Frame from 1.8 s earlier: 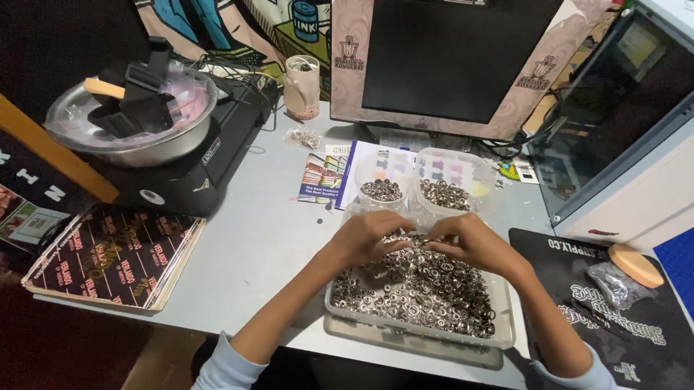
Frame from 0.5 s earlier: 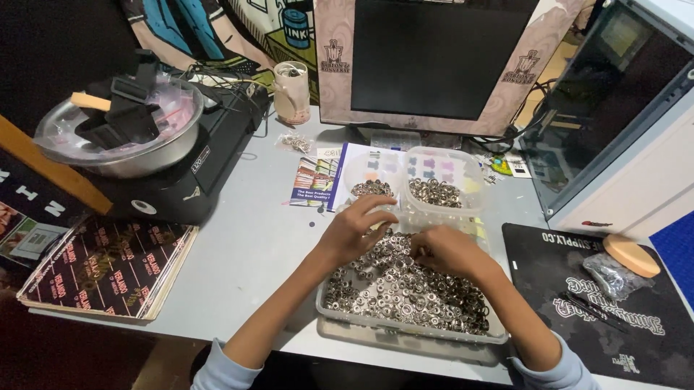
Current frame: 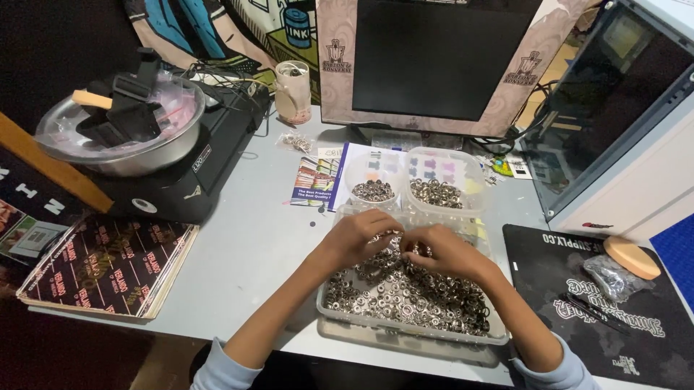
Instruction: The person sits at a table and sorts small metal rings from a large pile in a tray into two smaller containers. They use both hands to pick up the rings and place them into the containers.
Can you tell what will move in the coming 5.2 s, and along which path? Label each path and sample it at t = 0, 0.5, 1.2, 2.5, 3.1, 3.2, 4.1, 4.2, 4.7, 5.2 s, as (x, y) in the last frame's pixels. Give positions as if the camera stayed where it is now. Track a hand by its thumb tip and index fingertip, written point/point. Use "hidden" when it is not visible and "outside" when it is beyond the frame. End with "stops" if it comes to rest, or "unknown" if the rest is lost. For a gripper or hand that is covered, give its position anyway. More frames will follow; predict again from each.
small metal ring: (404, 252) (399, 233) hidden hidden hidden hidden hidden hidden hidden hidden
left hand: (392, 238)/(396, 233) (396, 241)/(402, 225) (369, 208)/(381, 187) (387, 224)/(396, 219) (392, 240)/(399, 234) (391, 240)/(396, 235) (367, 202)/(367, 174) (373, 210)/(381, 191) (386, 235)/(393, 229) (406, 224)/(418, 218)
right hand: (405, 259)/(395, 248) (407, 240)/(402, 234) (428, 252)/(417, 247) (414, 255)/(404, 248) (407, 240)/(412, 228) (406, 241)/(411, 229) (452, 276)/(448, 268) (457, 284)/(449, 280) (412, 285)/(405, 276) (406, 264)/(403, 257)

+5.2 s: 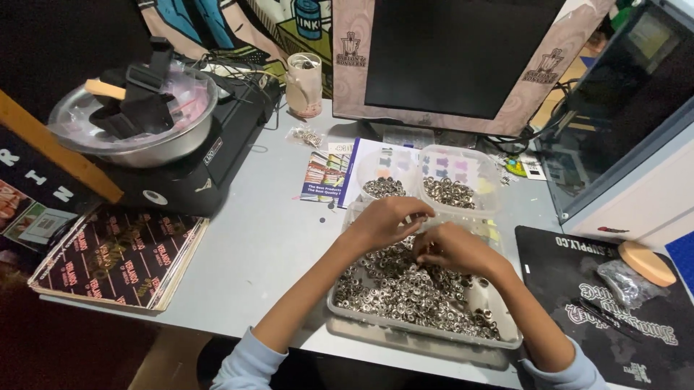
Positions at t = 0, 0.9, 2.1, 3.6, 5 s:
small metal ring: (418, 260) (426, 222) hidden hidden hidden
left hand: (419, 224)/(431, 217) (424, 227)/(426, 217) (420, 230)/(425, 226) (402, 246)/(408, 243) (410, 213)/(419, 205)
right hand: (418, 264)/(414, 257) (430, 226)/(428, 220) (417, 260)/(413, 256) (432, 260)/(424, 251) (425, 230)/(419, 222)

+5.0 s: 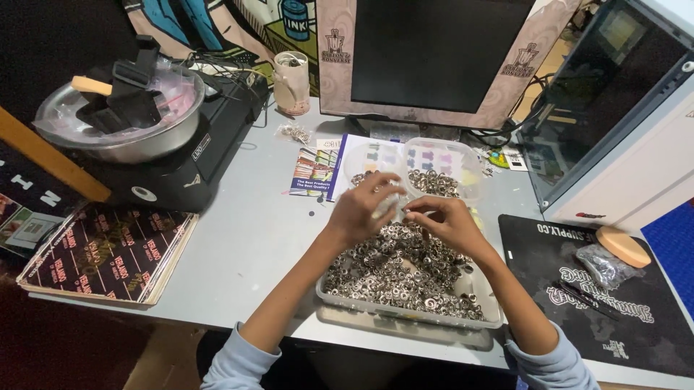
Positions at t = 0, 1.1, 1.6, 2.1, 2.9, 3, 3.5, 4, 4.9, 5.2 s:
small metal ring: hidden hidden hidden hidden hidden hidden (409, 245) (408, 221) hidden hidden
left hand: (393, 202)/(402, 194) (401, 218)/(402, 213) (389, 198)/(393, 190) (404, 221)/(411, 209) (379, 179)/(379, 160) (384, 185)/(384, 167) (396, 207)/(401, 202) (404, 227)/(407, 219) (372, 187)/(383, 177) (387, 200)/(397, 196)
right hand: (408, 218)/(403, 211) (407, 224)/(400, 212) (414, 210)/(406, 202) (415, 218)/(405, 209) (409, 250)/(400, 243) (407, 248)/(398, 240) (411, 246)/(405, 242) (412, 226)/(417, 212) (419, 255)/(411, 252) (420, 253)/(411, 250)

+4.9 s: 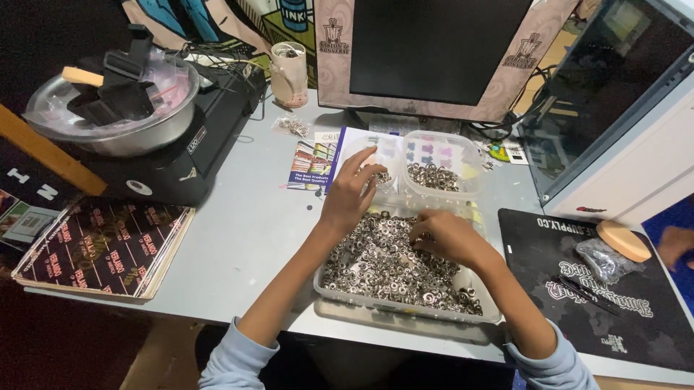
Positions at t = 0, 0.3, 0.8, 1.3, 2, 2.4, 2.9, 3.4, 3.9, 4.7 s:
small metal ring: hidden (413, 243) (408, 213) (373, 173) hidden hidden hidden hidden hidden hidden
small metal ring: hidden hidden hidden hidden hidden hidden hidden hidden (396, 228) (407, 216)
left hand: (371, 181)/(383, 170) (386, 194)/(396, 190) (403, 219)/(409, 211) (370, 176)/(374, 170) (376, 178)/(375, 161) (378, 180)/(377, 162) (378, 181)/(378, 163) (382, 190)/(386, 173) (394, 210)/(399, 205) (400, 222)/(406, 214)
right hand: (418, 249)/(411, 246) (419, 248)/(410, 245) (411, 215)/(410, 211) (430, 242)/(416, 230) (404, 301)/(399, 266) (374, 251)/(373, 245) (364, 298)/(354, 275) (441, 272)/(429, 273) (398, 228)/(391, 232) (411, 222)/(415, 209)

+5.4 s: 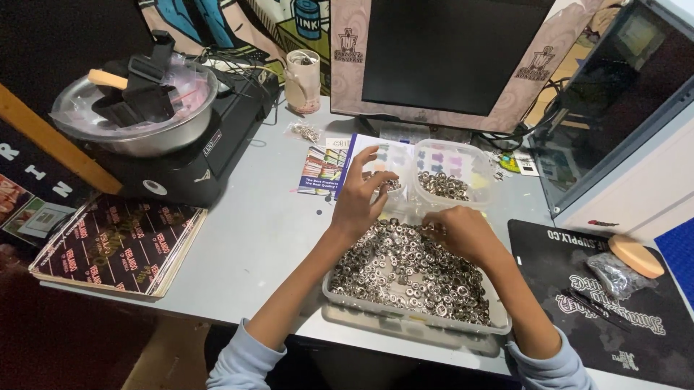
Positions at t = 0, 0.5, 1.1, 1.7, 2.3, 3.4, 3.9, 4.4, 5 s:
small metal ring: hidden hidden hidden hidden hidden (403, 234) (408, 226) (418, 211) (394, 190)
left hand: (383, 187)/(392, 177) (407, 211)/(414, 203) (404, 216)/(409, 212) (389, 190)/(394, 184) (389, 192)/(393, 188) (396, 202)/(400, 199) (402, 209)/(405, 209) (411, 219)/(416, 208) (392, 194)/(399, 190)
right hand: (435, 236)/(423, 226) (416, 229)/(408, 223) (421, 220)/(412, 210) (424, 240)/(414, 232) (435, 312)/(434, 286) (411, 241)/(401, 235) (410, 231)/(407, 228) (420, 218)/(423, 199) (418, 238)/(409, 231)

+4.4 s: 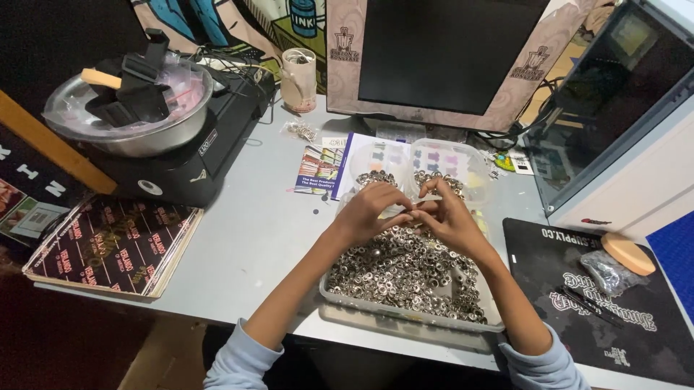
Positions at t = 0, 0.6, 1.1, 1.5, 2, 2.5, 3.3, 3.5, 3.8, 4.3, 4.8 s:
small metal ring: (414, 210) (390, 189) hidden hidden hidden hidden hidden hidden hidden hidden hidden
small metal ring: hidden hidden hidden (406, 212) (433, 185) hidden hidden hidden hidden hidden hidden
small metal ring: hidden hidden hidden hidden hidden hidden (404, 222) (405, 222) (435, 188) hidden hidden
left hand: (408, 218)/(412, 207) (389, 193)/(395, 190) (389, 195)/(396, 189) (399, 213)/(412, 201) (381, 238)/(390, 238) (371, 251)/(378, 248) (400, 228)/(403, 221) (402, 229)/(404, 219) (403, 236)/(403, 223) (401, 294)/(368, 244) (413, 318)/(398, 261)
right hand: (417, 217)/(419, 198) (414, 237)/(406, 229) (417, 258)/(404, 247) (411, 220)/(406, 210) (433, 193)/(434, 180) (428, 201)/(424, 191) (410, 228)/(404, 211) (408, 228)/(405, 212) (437, 195)/(433, 189) (437, 197)/(436, 188) (434, 199)/(431, 195)

